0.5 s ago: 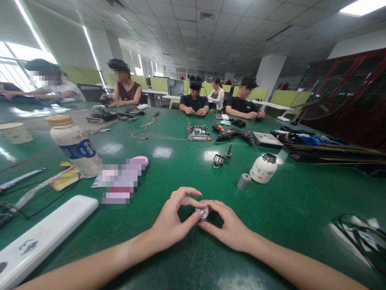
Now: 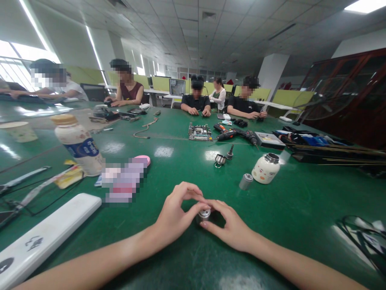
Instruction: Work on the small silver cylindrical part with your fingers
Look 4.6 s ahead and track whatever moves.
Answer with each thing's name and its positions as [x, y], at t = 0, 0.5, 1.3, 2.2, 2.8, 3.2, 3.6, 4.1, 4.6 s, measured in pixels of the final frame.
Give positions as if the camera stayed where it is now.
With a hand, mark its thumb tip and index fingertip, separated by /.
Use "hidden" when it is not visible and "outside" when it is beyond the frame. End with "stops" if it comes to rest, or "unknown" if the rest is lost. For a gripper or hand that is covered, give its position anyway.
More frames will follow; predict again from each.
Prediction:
left hand: [204, 202]/[199, 195] [193, 197]/[189, 187] [207, 210]/[205, 208] [202, 208]/[203, 201] [204, 211]/[205, 202] [204, 209]/[202, 192] [197, 195]/[191, 186] [197, 193]/[191, 186] [204, 209]/[206, 201]

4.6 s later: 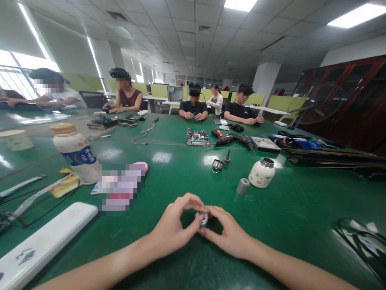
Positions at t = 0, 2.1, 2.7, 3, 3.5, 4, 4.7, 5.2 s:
left hand: [201, 216]/[203, 207] [133, 163]/[145, 151] [201, 216]/[208, 215] [199, 207]/[200, 206] [189, 201]/[190, 198] [199, 215]/[196, 214] [195, 219]/[201, 211] [198, 215]/[203, 210]

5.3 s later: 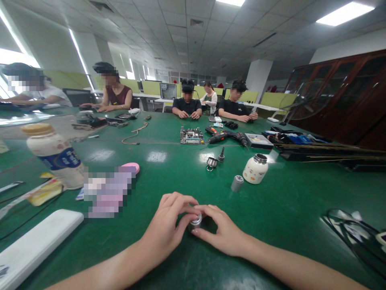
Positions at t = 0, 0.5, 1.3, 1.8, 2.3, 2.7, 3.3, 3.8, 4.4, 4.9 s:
left hand: [192, 213]/[197, 208] [188, 208]/[186, 207] [180, 203]/[179, 199] [188, 218]/[190, 215] [190, 220]/[197, 216] [186, 222]/[197, 207] [164, 200]/[157, 181] [174, 217]/[184, 194] [165, 192]/[158, 170] [184, 237]/[184, 254]
right hand: [192, 233]/[189, 214] [194, 236]/[190, 217] [186, 239]/[186, 219] [188, 237]/[187, 221] stops

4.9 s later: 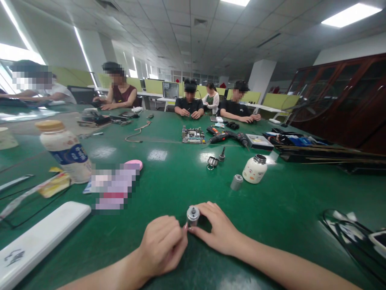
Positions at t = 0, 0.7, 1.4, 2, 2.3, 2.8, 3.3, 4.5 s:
left hand: [186, 229]/[185, 245] [192, 208]/[195, 206] [188, 204]/[189, 205] [186, 206]/[189, 206] [193, 212]/[195, 213] [191, 211]/[195, 209] [193, 214]/[197, 211] [188, 203]/[190, 204]

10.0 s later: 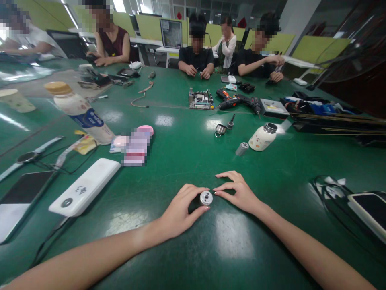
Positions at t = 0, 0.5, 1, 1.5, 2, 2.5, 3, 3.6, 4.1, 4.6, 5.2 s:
left hand: [208, 208]/[210, 194] [209, 208]/[210, 195] [209, 208]/[209, 197] [206, 208]/[207, 190] [205, 197]/[209, 196] [205, 197]/[209, 196] [192, 187]/[194, 185] [204, 197]/[206, 194] [210, 211]/[205, 189] [209, 209]/[202, 199] [209, 208]/[203, 196]
right hand: [216, 193]/[214, 192] [216, 188]/[212, 187] [205, 198]/[200, 198] [204, 208]/[212, 193] [201, 208]/[202, 195] [200, 208]/[203, 197] [200, 210]/[203, 196] [199, 209]/[203, 196] [215, 199]/[212, 186] [206, 194]/[210, 180] [215, 189]/[216, 178]

